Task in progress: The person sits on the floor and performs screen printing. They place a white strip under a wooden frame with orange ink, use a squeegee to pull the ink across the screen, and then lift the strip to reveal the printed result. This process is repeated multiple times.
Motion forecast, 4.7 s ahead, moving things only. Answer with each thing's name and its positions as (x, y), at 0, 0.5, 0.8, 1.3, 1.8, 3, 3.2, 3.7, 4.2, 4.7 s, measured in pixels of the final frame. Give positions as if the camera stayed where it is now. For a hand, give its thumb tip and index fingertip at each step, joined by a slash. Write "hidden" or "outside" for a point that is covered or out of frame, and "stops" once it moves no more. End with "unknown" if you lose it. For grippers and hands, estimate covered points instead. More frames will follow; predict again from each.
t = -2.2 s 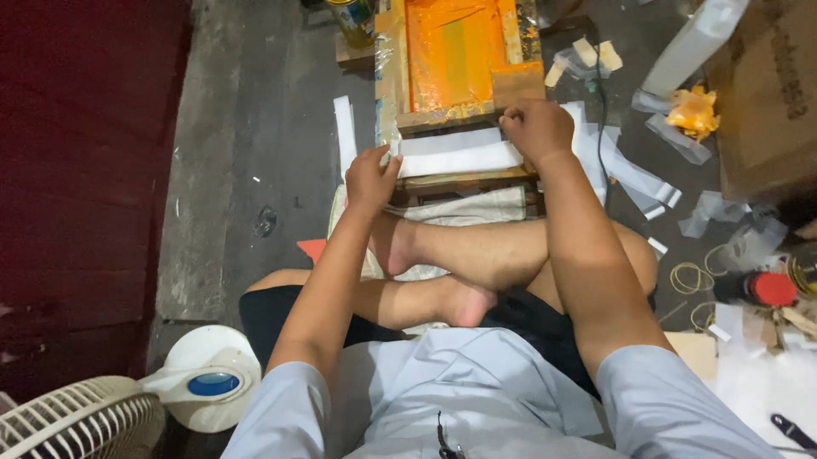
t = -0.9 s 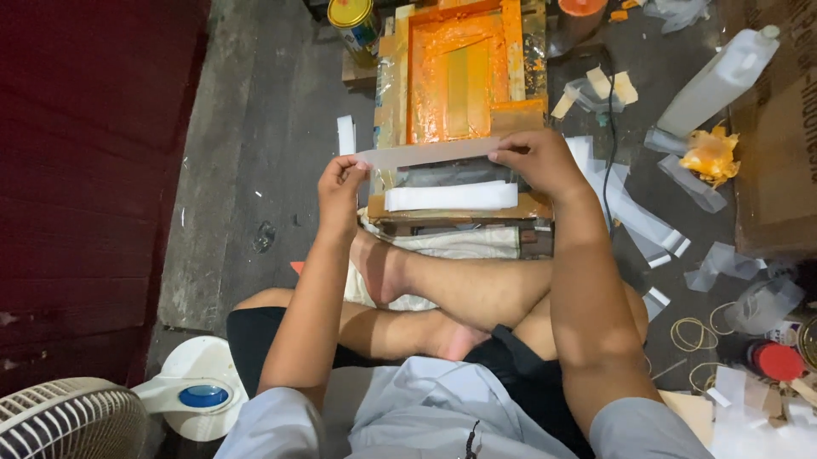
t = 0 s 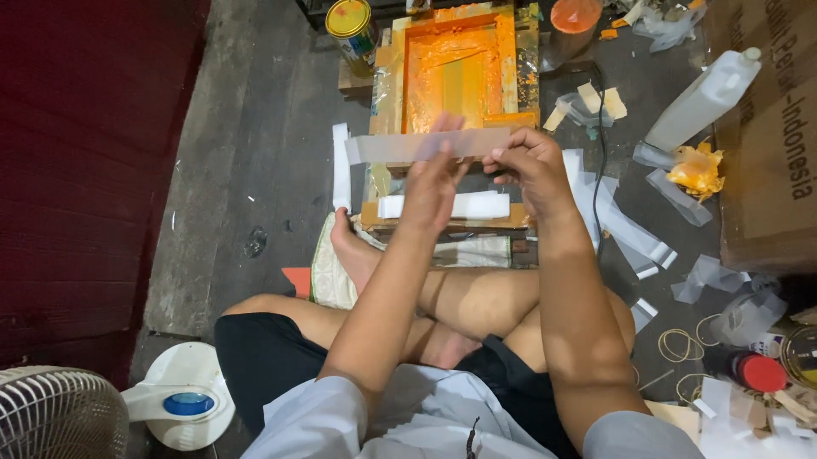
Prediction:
translucent white strip: (428, 145) (450, 149) (459, 142) (465, 134) (492, 155) (451, 150) (441, 150) (447, 171) (414, 184) (402, 192)
wooden squeegee: (511, 121) (511, 121) (511, 121) (511, 121) (511, 121) (511, 121) (511, 121) (511, 121) (492, 121) (508, 122)
left hand: (447, 141)/(446, 115) (459, 142)/(463, 125) (407, 138)/(415, 123) (390, 140)/(405, 126) (429, 152)/(439, 137) (387, 158)/(399, 151) (378, 157)/(387, 145) (406, 203)/(400, 196) (395, 232)/(399, 203) (390, 233)/(394, 209)
right hand: (493, 150)/(500, 149) (491, 153)/(495, 156) (512, 144)/(514, 148) (530, 127)/(520, 134) (464, 159)/(470, 105) (498, 136)/(501, 95) (500, 134)/(494, 106) (500, 128)/(492, 136) (470, 109)/(454, 97) (476, 163)/(463, 109)

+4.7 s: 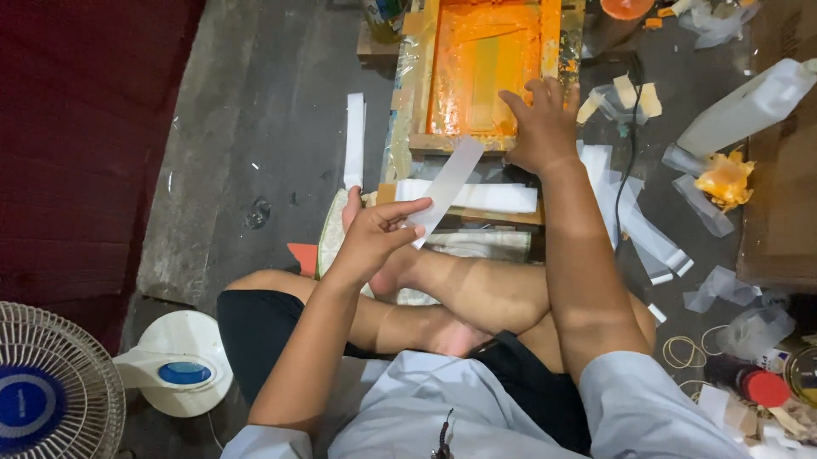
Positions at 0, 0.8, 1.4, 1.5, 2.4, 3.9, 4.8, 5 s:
translucent white strip: (446, 189) (463, 130) (514, 100) (514, 100) (482, 116) (473, 160) stops
wooden screen frame with orange ink: (486, 71) (469, 33) (475, 28) (472, 32) (482, 34) (489, 66) (486, 69) (483, 70)
wooden squeegee: (543, 112) (580, 30) (580, 23) (579, 26) (572, 29) (546, 105) (539, 129) (507, 91)
left hand: (423, 229)/(427, 202) (456, 175)/(453, 147) (496, 170)/(494, 144) (513, 172)/(514, 139) (489, 161)/(475, 148) (409, 145)/(386, 113) (416, 148)/(408, 122) (414, 146)/(409, 121)
right hand: (508, 155)/(502, 95) (519, 60)/(543, 31) (520, 54)/(548, 20) (519, 53)/(548, 21) (526, 67)/(551, 29) (512, 147)/(528, 82) (533, 143)/(529, 126) (513, 95)/(490, 92)

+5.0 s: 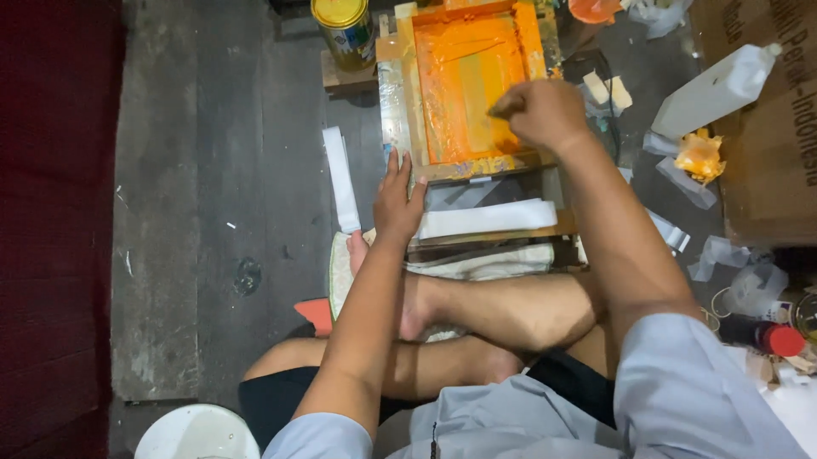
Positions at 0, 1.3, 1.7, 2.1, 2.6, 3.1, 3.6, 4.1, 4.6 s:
wooden squeegee: (508, 108) (471, 154) (464, 107) (458, 80) (473, 149) (462, 94) (456, 75) (474, 156) (468, 82)
right hand: (518, 113)/(493, 112) (474, 159)/(468, 155) (466, 117)/(461, 113) (453, 96)/(444, 65) (469, 163)/(473, 155) (459, 109)/(460, 102) (450, 86)/(451, 81) (476, 168)/(473, 154) (474, 103)/(457, 73)

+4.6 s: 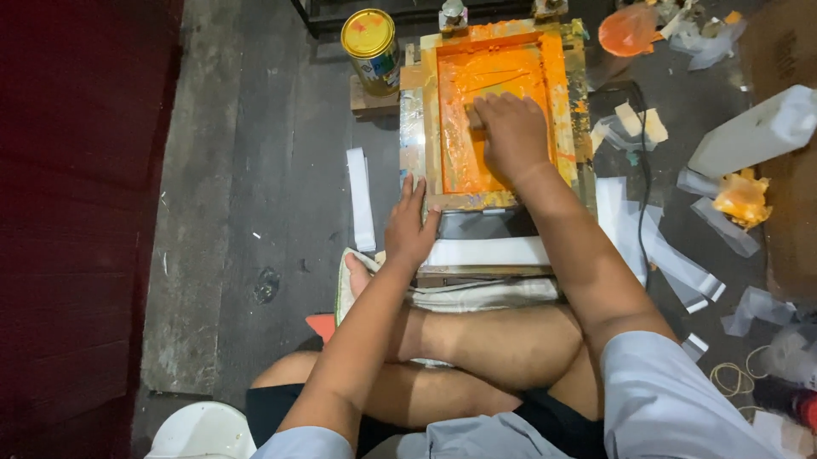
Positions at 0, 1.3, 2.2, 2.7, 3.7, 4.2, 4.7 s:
wooden squeegee: (488, 115) (487, 129) (485, 190) (482, 107) (563, 170) stops
right hand: (493, 135)/(477, 106) (491, 137)/(475, 138) (488, 205)/(480, 196) (486, 132)/(474, 104) (569, 190)/(540, 156) (540, 208)/(529, 166) (542, 198)/(522, 164)

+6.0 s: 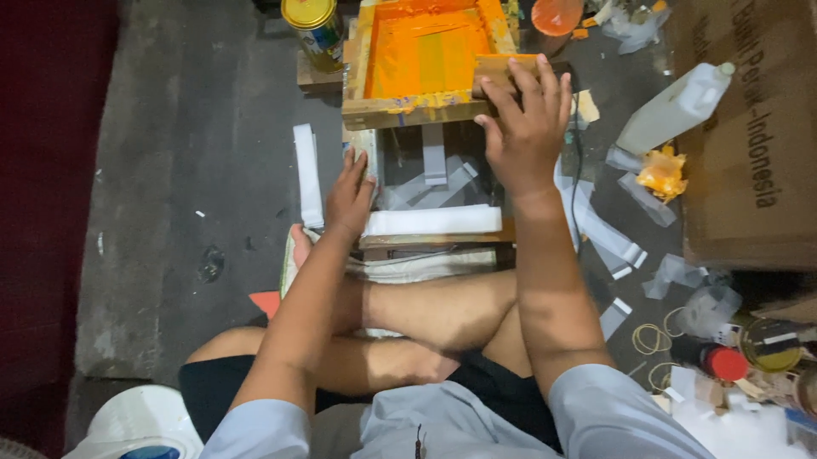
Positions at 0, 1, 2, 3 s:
translucent white strip: (434, 150) (436, 136) (432, 225) (427, 211)
wooden screen frame with orange ink: (431, 54) (440, 47) (448, 87) (448, 114)
wooden squeegee: (506, 77) (514, 65) (507, 121) (502, 166)
left hand: (370, 177)/(364, 152) (441, 191)/(441, 160) (351, 237)/(365, 226) (341, 221)/(335, 206)
right hand: (484, 111)/(484, 84) (481, 94)/(512, 56) (479, 148)/(486, 104) (394, 257)/(393, 222)

